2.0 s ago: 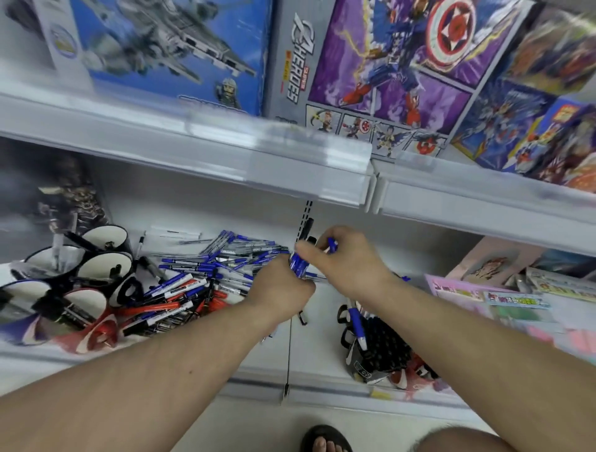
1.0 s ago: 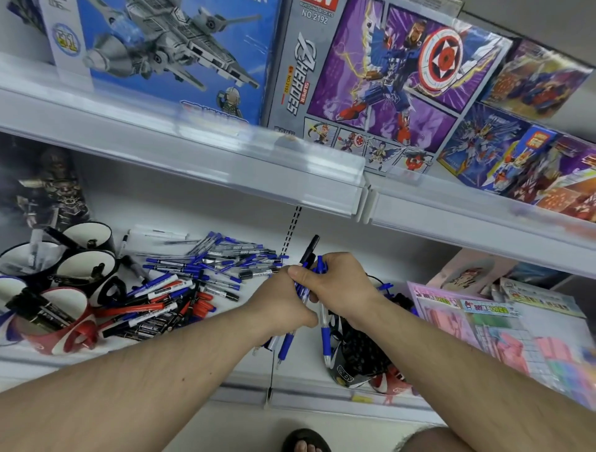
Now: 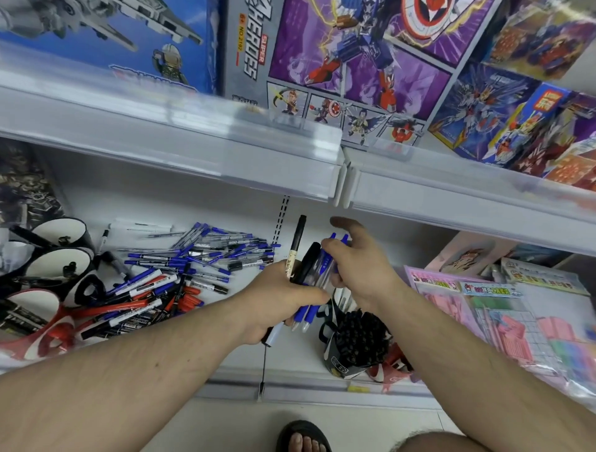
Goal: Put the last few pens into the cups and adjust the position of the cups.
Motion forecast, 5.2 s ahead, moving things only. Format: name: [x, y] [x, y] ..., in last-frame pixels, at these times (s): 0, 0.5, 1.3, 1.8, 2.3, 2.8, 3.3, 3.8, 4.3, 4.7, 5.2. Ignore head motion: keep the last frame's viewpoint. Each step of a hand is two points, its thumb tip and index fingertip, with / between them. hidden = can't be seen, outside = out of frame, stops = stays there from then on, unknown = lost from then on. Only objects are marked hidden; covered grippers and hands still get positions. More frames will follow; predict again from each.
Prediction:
bunch of blue ballpoint pens: [320, 281] [342, 294] hidden hidden hidden hidden hidden hidden hidden hidden hidden
thick black marker: [292, 291] [299, 298] [281, 301] [268, 294] [187, 296] [107, 233] [52, 215] [51, 224] [40, 238] stops
black pen with cream label: [292, 256] [309, 274] [291, 269] [273, 261] [153, 265] outside outside outside outside outside [40, 277]
left hand: [327, 297]/[320, 288] [330, 314]/[322, 301] [305, 292]/[299, 296] [295, 280]/[291, 287] [200, 268]/[213, 290] outside outside outside outside outside outside/[15, 263]
right hand: [326, 242]/[325, 226] [356, 273]/[352, 278] [368, 265]/[369, 266] [333, 231]/[330, 240] [230, 258]/[215, 257] [154, 218]/[144, 208] [70, 208]/[71, 195] [63, 209]/[64, 199] [36, 226]/[46, 231] outside [75, 258]/[74, 257]

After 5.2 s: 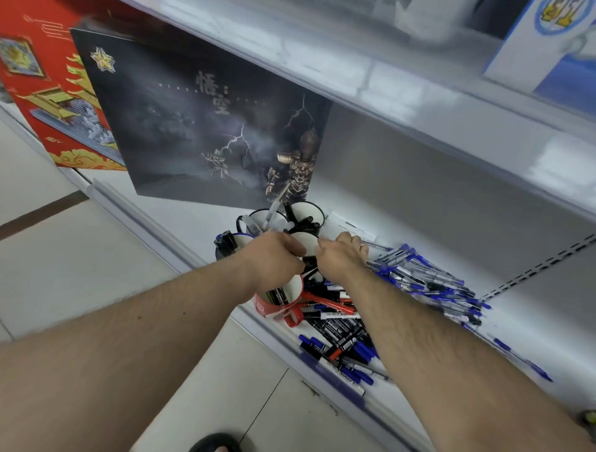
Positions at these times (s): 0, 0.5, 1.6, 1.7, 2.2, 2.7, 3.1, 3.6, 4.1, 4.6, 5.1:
bunch of blue and black markers: [337, 331] [337, 331] [351, 338] [351, 337] [379, 348] [389, 343] [415, 330] [454, 302] [406, 309] [383, 268] [362, 248]
red and white marker pair: hidden hidden hidden hidden hidden hidden [419, 311] [477, 304] [422, 292] [384, 249] [378, 243]
left hand: [300, 261]/[311, 250] [347, 296]/[349, 298] [378, 316]/[369, 315] [376, 316]/[368, 310] [380, 317]/[372, 313] [389, 325]/[383, 322] [392, 328]/[388, 318] [392, 328]/[385, 312] [425, 291]/[381, 288] [418, 263]/[425, 277] [398, 236]/[397, 238]
right hand: [322, 249]/[316, 245] [342, 357]/[350, 303] [353, 379]/[356, 311] [352, 377]/[354, 317] [383, 382]/[378, 314] [394, 367]/[396, 345] [399, 330]/[402, 327] [438, 280]/[441, 287] [384, 314]/[387, 308] [386, 318]/[404, 268] [405, 299]/[426, 267]

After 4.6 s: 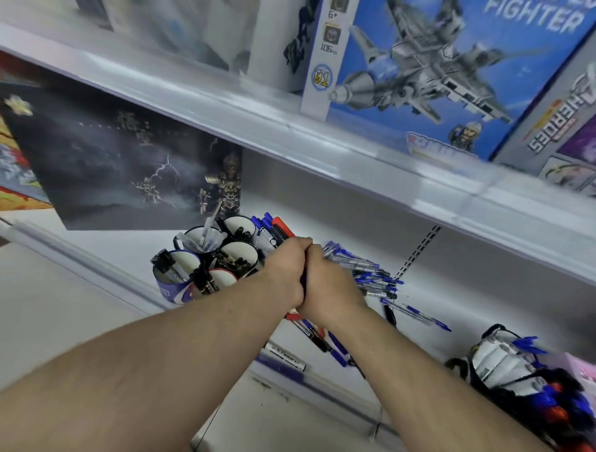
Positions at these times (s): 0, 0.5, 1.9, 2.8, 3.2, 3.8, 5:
bunch of blue and black markers: [291, 253] [271, 240] [315, 263] [307, 247] [324, 263] [359, 322] [466, 400]
red and white marker pair: [287, 238] [279, 234] [318, 261] [306, 248] [329, 276] [362, 366] outside
left hand: [314, 245]/[317, 254] [294, 226]/[294, 228] [333, 259]/[330, 254] [332, 232]/[330, 226] [354, 272]/[346, 258] [366, 348]/[380, 336] [514, 403]/[512, 421]
right hand: [296, 292]/[305, 251] [307, 273]/[319, 246] [363, 219]/[343, 234] [370, 287]/[330, 294] [358, 289]/[317, 286] [343, 297]/[376, 288] [518, 371]/[530, 397]

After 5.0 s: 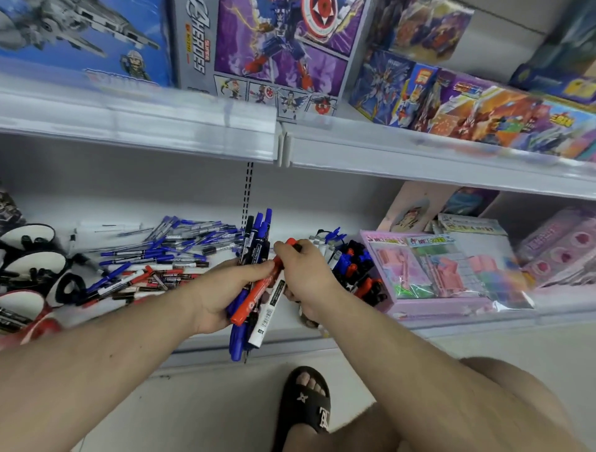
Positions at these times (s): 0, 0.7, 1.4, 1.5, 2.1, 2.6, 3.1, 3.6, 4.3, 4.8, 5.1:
bunch of blue and black markers: [249, 282] [289, 268] [289, 271] [290, 271] [278, 268] [241, 262] [172, 248] [105, 261] outside outside outside
red and white marker pair: [264, 294] [380, 269] [360, 289] [359, 294] [359, 294] [359, 294] [359, 294] [359, 294] hidden hidden hidden
left hand: [277, 268]/[280, 280] [309, 260]/[308, 260] [308, 271]/[309, 265] [309, 272]/[310, 266] [301, 268]/[300, 260] [265, 256]/[267, 253] [198, 234]/[199, 238] [131, 229]/[140, 239] outside outside outside
right hand: [279, 246]/[283, 259] [390, 243]/[392, 241] [356, 288]/[361, 285] [356, 288]/[369, 272] [349, 284]/[359, 264] [263, 251]/[269, 266] [179, 292]/[194, 298] [163, 262]/[164, 292] [83, 236]/[87, 247] outside outside/[4, 301]

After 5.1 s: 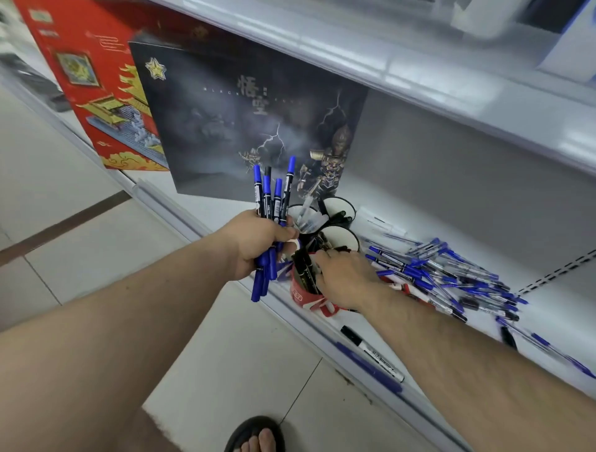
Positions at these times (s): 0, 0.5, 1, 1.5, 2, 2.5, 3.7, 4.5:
bunch of blue and black markers: [270, 228] [279, 227] [298, 224] [375, 222] [333, 185] [280, 179] [347, 199] [372, 213]
left hand: [293, 237]/[295, 226] [301, 230]/[306, 222] [322, 221]/[330, 210] [409, 222]/[418, 201] [363, 182]/[369, 164] [306, 190]/[311, 174] [376, 213]/[390, 195] [402, 206]/[415, 195]
right hand: [319, 271]/[320, 262] [314, 271]/[316, 260] [352, 265]/[339, 267] [422, 280]/[395, 282] [452, 306]/[446, 286] [374, 270]/[355, 251] [397, 231]/[357, 253] [411, 257]/[389, 275]

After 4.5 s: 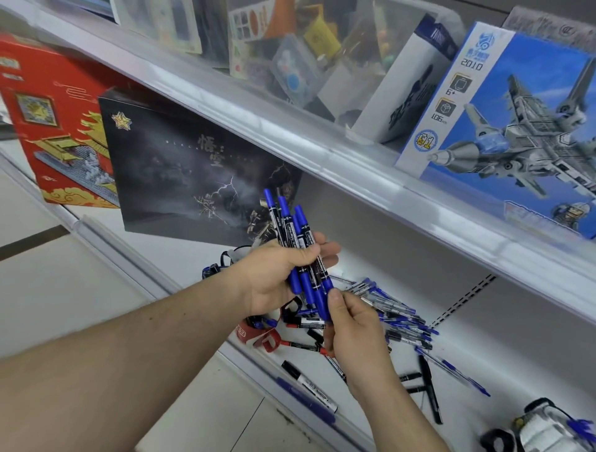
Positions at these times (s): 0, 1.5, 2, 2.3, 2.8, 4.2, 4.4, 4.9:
bunch of blue and black markers: [300, 254] [228, 247] [242, 237] [264, 245] [296, 267] [263, 315] stops
long black pen: [429, 389] [429, 389] [429, 389] [429, 389] [429, 389] [429, 389] [432, 366] [403, 342]
left hand: [321, 249]/[329, 242] [243, 245]/[249, 247] [256, 224]/[278, 225] [275, 231]/[301, 232] [270, 229]/[265, 240] [374, 334]/[374, 312] [386, 344]/[384, 322] [372, 345]/[367, 329]
right hand: [329, 289]/[312, 304] [268, 315]/[254, 292] [279, 260]/[255, 263] [288, 257]/[264, 270] [317, 270]/[315, 267] [409, 382]/[436, 387] [400, 358]/[437, 385] [351, 341]/[395, 359]

